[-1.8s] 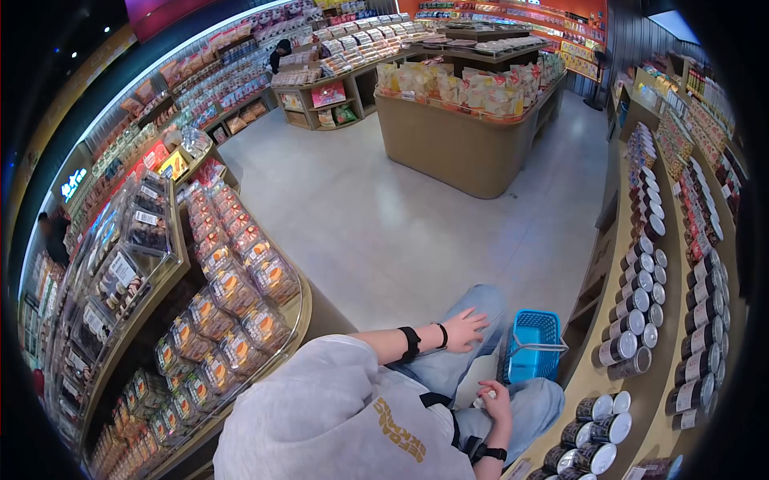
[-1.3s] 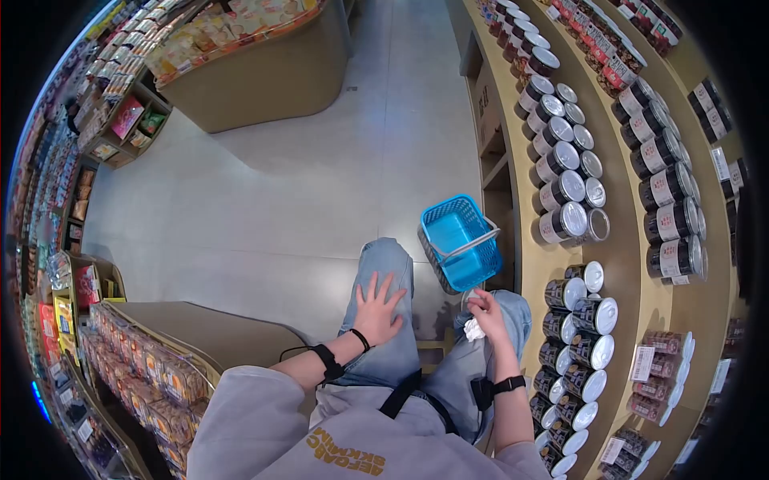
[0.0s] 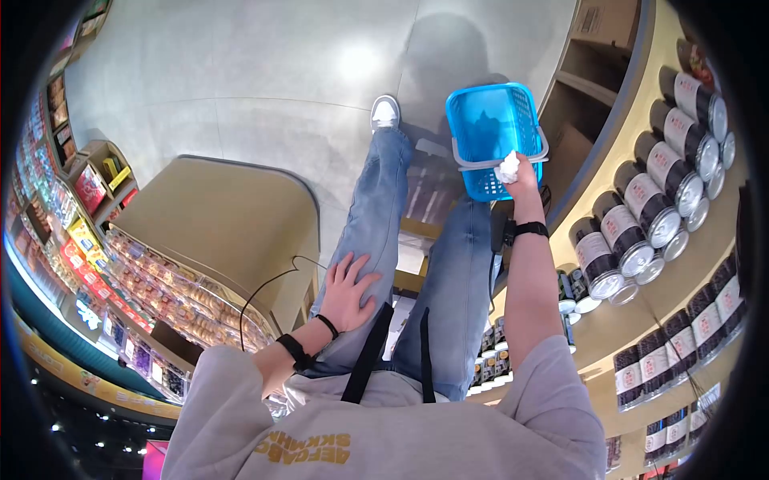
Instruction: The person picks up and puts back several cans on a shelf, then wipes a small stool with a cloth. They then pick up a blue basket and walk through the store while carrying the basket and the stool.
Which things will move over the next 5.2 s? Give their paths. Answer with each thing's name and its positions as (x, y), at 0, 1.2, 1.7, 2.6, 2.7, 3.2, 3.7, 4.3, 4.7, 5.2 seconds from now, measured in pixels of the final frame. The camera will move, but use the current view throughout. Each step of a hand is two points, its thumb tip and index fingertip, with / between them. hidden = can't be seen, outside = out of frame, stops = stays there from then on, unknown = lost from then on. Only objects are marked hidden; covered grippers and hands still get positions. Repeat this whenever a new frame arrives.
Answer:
blue shopping basket: (494, 139) (544, 208) (524, 179) (686, 65) hidden hidden hidden hidden hidden hidden
crumpled white cloth: (507, 168) hidden hidden (736, 262) hidden hidden hidden hidden hidden hidden
left hand: (371, 299)/(378, 277) (333, 390)/(356, 395) (327, 393)/(333, 399) (209, 304)/(202, 279) (155, 276)/(147, 238) unknown
right hand: (514, 150)/(504, 151) (638, 273)/(624, 270) (638, 229)/(629, 229) unknown

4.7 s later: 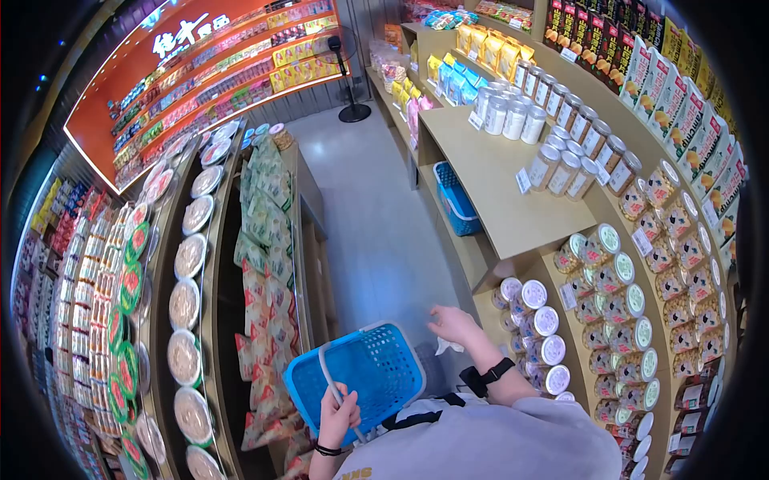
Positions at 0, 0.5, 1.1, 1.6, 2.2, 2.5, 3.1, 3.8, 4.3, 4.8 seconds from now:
blue shopping basket: (354, 383) (334, 207) (356, 131) (363, 92) (396, 111) (421, 142) (456, 272) (566, 465) hidden hidden
blue shopping basket: (457, 198) (457, 198) (446, 195) (431, 211) (400, 293) (424, 331) (440, 387) outside outside outside
crumpled white cloth: (448, 346) (457, 258) (456, 234) (426, 256) (322, 320) (312, 331) (330, 342) (374, 427) hidden hidden
left hand: (356, 395)/(347, 395) (321, 212)/(316, 213) (336, 128)/(334, 129) (353, 88)/(354, 88) (382, 112)/(389, 112) (406, 141)/(418, 144) (487, 278)/(487, 283) (554, 463)/(561, 466) outside unknown
right hand: (433, 326)/(435, 315) (452, 239)/(469, 238) (459, 221)/(470, 231) (434, 250)/(428, 252) (336, 325)/(337, 329) (332, 341)/(343, 353) (353, 361)/(364, 372) (388, 451)/(393, 459) outside outside

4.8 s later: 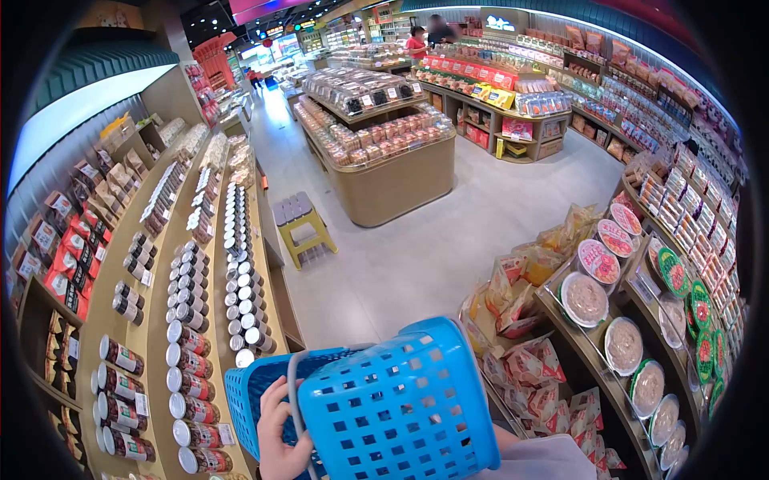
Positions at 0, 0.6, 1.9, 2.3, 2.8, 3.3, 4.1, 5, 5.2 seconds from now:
blue shopping basket: (270, 402) (215, 289) (247, 204) (239, 206) (245, 184) (255, 158) (284, 151) stops
blue shopping basket: (396, 406) (348, 341) (300, 214) (282, 197) (286, 185) (287, 156) (288, 147) stops
left hand: (319, 430)/(312, 411) (223, 302)/(219, 294) (239, 198)/(240, 198) (238, 197)/(237, 198) (238, 178)/(239, 184) (246, 151)/(245, 156) (254, 150)/(254, 153) stops
right hand: (415, 399)/(407, 392) (362, 338)/(360, 340) (330, 210)/(332, 211) (309, 181)/(313, 185) (314, 166)/(316, 170) (314, 141)/(315, 144) (323, 135)/(325, 146) (330, 139)/(328, 148) (318, 132)/(317, 141)

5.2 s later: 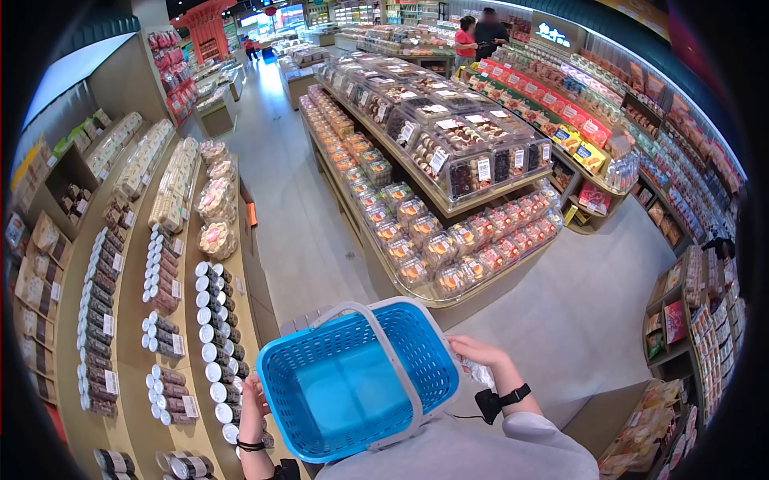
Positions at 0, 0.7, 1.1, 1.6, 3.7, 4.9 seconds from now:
blue shopping basket: (357, 386) (327, 407) (291, 413) (265, 380) (199, 298) hidden
blue shopping basket: (358, 379) (326, 402) (291, 409) (265, 377) (210, 291) hidden
yellow and gray step stool: (306, 322) (306, 322) (306, 322) (306, 322) (292, 271) hidden
crumpled white cloth: (478, 372) hidden hidden hidden (295, 274) hidden
left hand: (247, 379)/(265, 379) (268, 435)/(254, 419) (246, 443)/(235, 436) (232, 406)/(219, 400) (195, 324)/(168, 322) unknown
right hand: (449, 344)/(432, 347) (383, 369)/(382, 356) (334, 361)/(336, 367) (360, 378)/(352, 377) (303, 251)/(291, 269) unknown

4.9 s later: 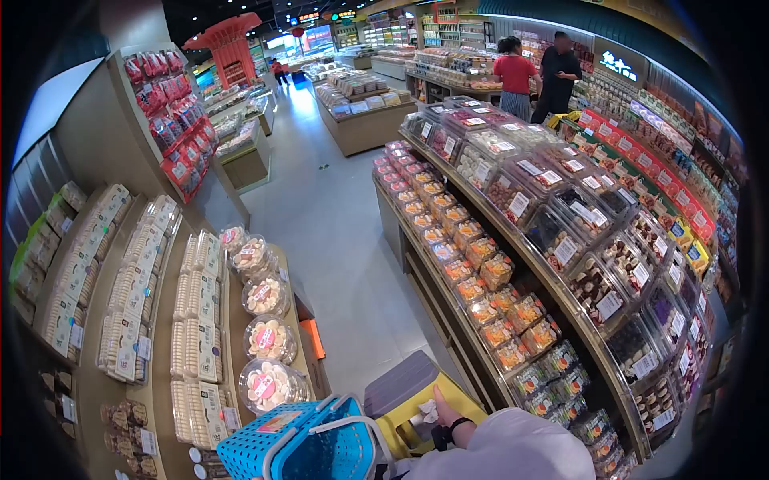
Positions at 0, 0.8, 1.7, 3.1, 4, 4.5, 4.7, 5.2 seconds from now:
blue shopping basket: hidden (258, 254) (245, 183) (256, 139) (259, 115) (257, 114) (254, 110) (257, 104)
blue shopping basket: hidden (275, 259) (256, 180) (261, 137) (264, 115) (261, 113) (257, 109) (260, 104)
yellow and gray step stool: hidden (357, 269) (328, 200) (312, 151) (296, 122) (290, 120) (287, 117) (283, 110)
crumpled white cloth: hidden (366, 288) (346, 212) (326, 159) (307, 129) (300, 126) (297, 123) (291, 116)

